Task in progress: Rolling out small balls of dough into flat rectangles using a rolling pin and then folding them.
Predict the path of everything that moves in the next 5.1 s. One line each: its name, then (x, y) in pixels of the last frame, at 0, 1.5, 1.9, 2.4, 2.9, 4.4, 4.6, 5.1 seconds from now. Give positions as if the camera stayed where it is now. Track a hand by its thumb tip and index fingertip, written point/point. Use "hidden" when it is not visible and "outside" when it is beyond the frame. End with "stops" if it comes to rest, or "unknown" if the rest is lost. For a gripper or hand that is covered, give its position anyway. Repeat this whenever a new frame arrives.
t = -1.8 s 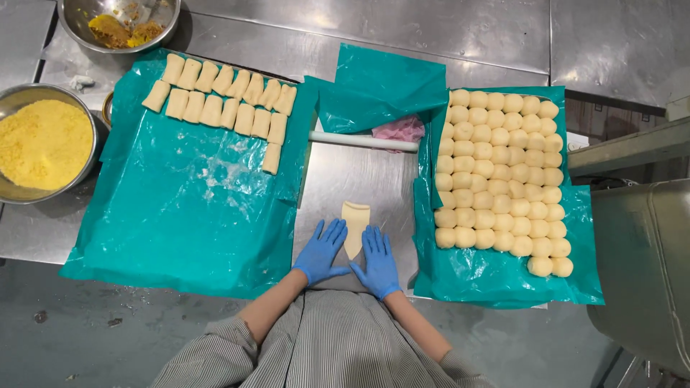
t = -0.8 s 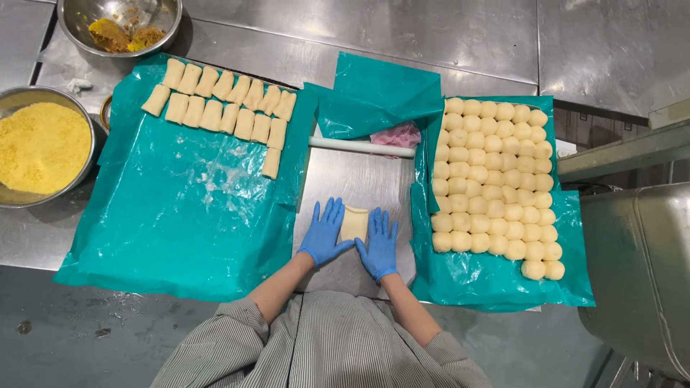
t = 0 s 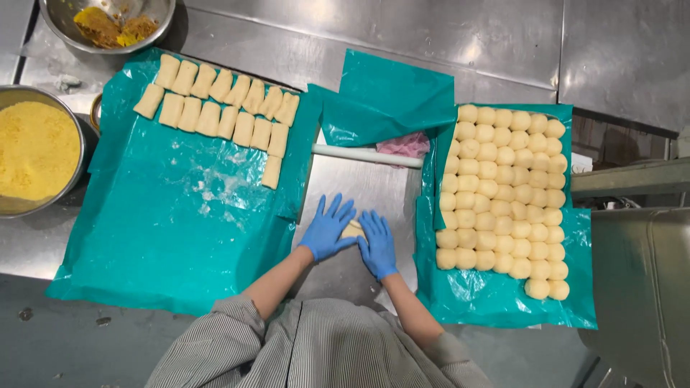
pale dough piece: (353, 230) (317, 229) (253, 179) (259, 158) (252, 159) (262, 172) stops
pale dough piece: (466, 259) (466, 259) (466, 259) (466, 259) (466, 259) (427, 254) (367, 242) (361, 236)
left hand: (355, 242)/(351, 209) (315, 234)/(316, 217) (259, 178)/(256, 170) (262, 158)/(251, 151) (255, 158)/(244, 153) (369, 242)/(372, 231) (356, 241)/(361, 234) (359, 236)/(353, 219)
right hand: (359, 236)/(364, 214) (322, 234)/(328, 214) (318, 223)/(322, 200) (367, 234)/(370, 220) (373, 241)/(378, 223) (416, 258)/(440, 246) (364, 257)/(376, 235) (370, 236)/(376, 219)

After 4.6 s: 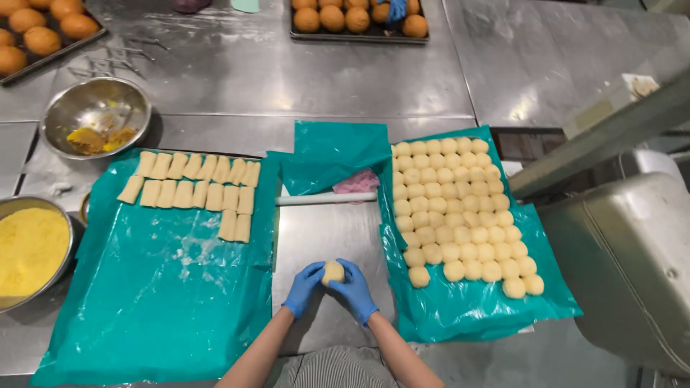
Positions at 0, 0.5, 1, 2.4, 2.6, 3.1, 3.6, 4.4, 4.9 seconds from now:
pale dough piece: (333, 273) (327, 267) hidden (310, 283) (310, 283) (326, 269) (328, 276) stops
white rolling pin: (327, 198) (327, 198) (321, 197) (319, 247) (319, 247) (319, 247) (323, 260) (309, 222) (316, 239)
left hand: (325, 275)/(330, 268) (323, 267)/(316, 253) (335, 266)/(329, 245) (310, 220)/(304, 206) (342, 214)/(337, 202) (328, 287)/(332, 267) (305, 271)/(310, 253) (303, 214)/(289, 191) (306, 217)/(294, 193)
right hand: (330, 285)/(339, 264) (335, 267)/(339, 249) (337, 203)/(339, 188) (366, 226)/(373, 209) (332, 215)/(335, 197) (350, 281)/(349, 267) (340, 270)/(340, 257) (328, 236)/(325, 216) (339, 227)/(339, 217)

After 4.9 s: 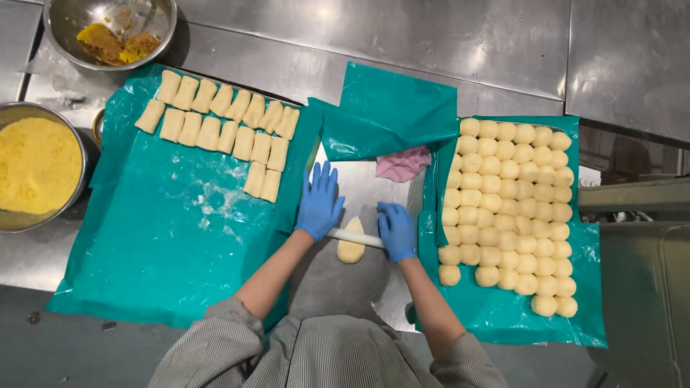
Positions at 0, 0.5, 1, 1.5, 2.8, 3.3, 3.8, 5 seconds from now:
pale dough piece: (351, 241) (351, 241) (351, 241) (351, 241) (347, 273) (348, 274) (350, 265) (349, 266)
white rolling pin: (355, 237) (351, 274) (346, 308) (344, 285) (369, 183) stops
left hand: (344, 205)/(334, 175) (332, 261)/(321, 232) (316, 305)/(322, 287) (320, 283)/(319, 258) (352, 253)/(355, 229) (351, 271)/(354, 247) (353, 245)/(352, 228) (345, 311)/(341, 261)
right hand: (378, 219)/(379, 207) (365, 273)/(381, 249) (368, 312)/(371, 300) (366, 292)/(372, 269) (358, 254)/(361, 233) (355, 267)/(361, 243) (362, 249)/(362, 238) (344, 301)/(365, 267)

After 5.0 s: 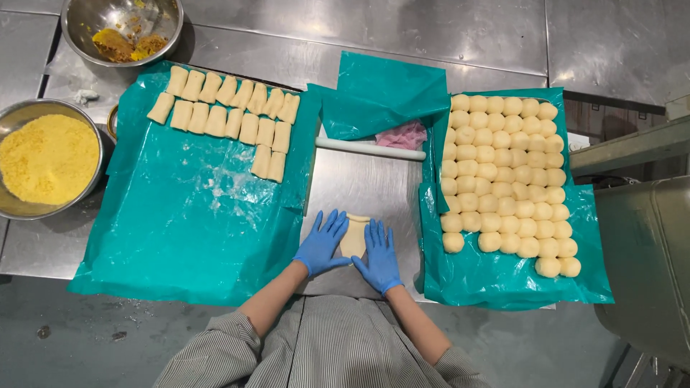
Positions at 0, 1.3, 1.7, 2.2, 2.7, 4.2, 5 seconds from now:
pale dough piece: (354, 237) (352, 228) (355, 227) (356, 237) (336, 213) (243, 145) (244, 158)
left hand: (352, 267)/(346, 220) (353, 239)/(349, 203) (352, 240)/(355, 214) (353, 244)/(351, 235) (330, 215)/(334, 207) (244, 144)/(233, 139) (358, 235)/(360, 221)
right hand: (351, 259)/(369, 226) (354, 238)/(368, 210) (358, 235)/(363, 213) (355, 239)/(357, 231) (353, 222)/(347, 201) (384, 220)/(386, 210) (492, 226)/(497, 232)

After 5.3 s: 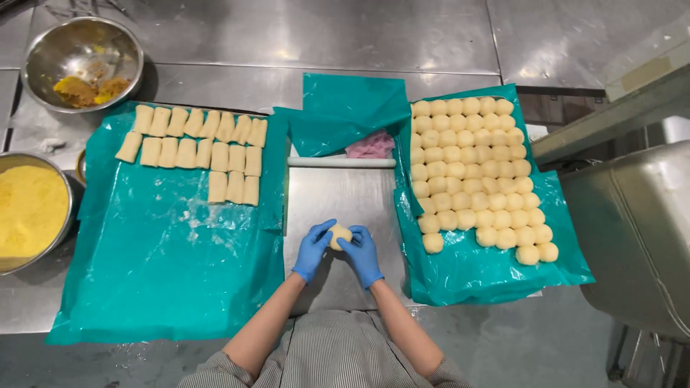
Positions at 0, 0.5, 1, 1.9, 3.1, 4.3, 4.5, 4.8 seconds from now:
pale dough piece: (340, 237) (336, 228) (334, 219) (329, 197) (329, 197) (329, 197) (331, 205) (330, 216)
white rolling pin: (342, 163) (342, 163) (340, 161) (335, 218) (333, 216) (335, 171) (334, 154) (334, 154)
left hand: (330, 234)/(333, 221) (331, 229)/(330, 219) (350, 229)/(347, 210) (321, 212)/(311, 190) (319, 202)/(299, 177) (324, 168)/(314, 150) (339, 201)/(338, 186) (336, 216)/(334, 196)
right hand: (340, 240)/(348, 229) (343, 237)/(346, 224) (355, 169)/(356, 155) (351, 213)/(360, 188) (352, 208)/(361, 182) (350, 169)/(351, 153) (344, 192)/(342, 179) (341, 211)/(339, 191)

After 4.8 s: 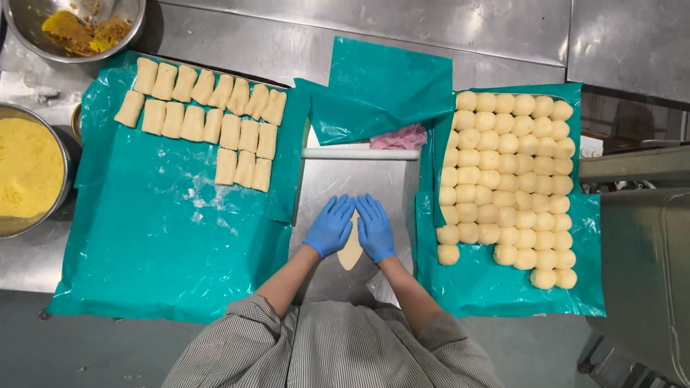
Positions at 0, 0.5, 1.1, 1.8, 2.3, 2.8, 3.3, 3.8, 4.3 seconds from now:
pale dough piece: (350, 242) (350, 268) (351, 268) (351, 261) (351, 240) (355, 238) (349, 234) (336, 280) (294, 261)
left hand: (352, 223)/(352, 201) (350, 246)/(350, 221) (354, 280)/(342, 238) (350, 266)/(340, 230) (352, 241)/(337, 202) (352, 251)/(351, 220) (347, 245)/(345, 217) (347, 268)/(344, 252) (310, 238)/(308, 226)
right hand: (358, 220)/(359, 198) (355, 243)/(360, 219) (351, 272)/(367, 241) (354, 256)/(371, 229) (357, 243)/(373, 218) (362, 236)/(365, 218) (360, 237)/(362, 220) (351, 264)/(352, 256) (320, 246)/(322, 224)

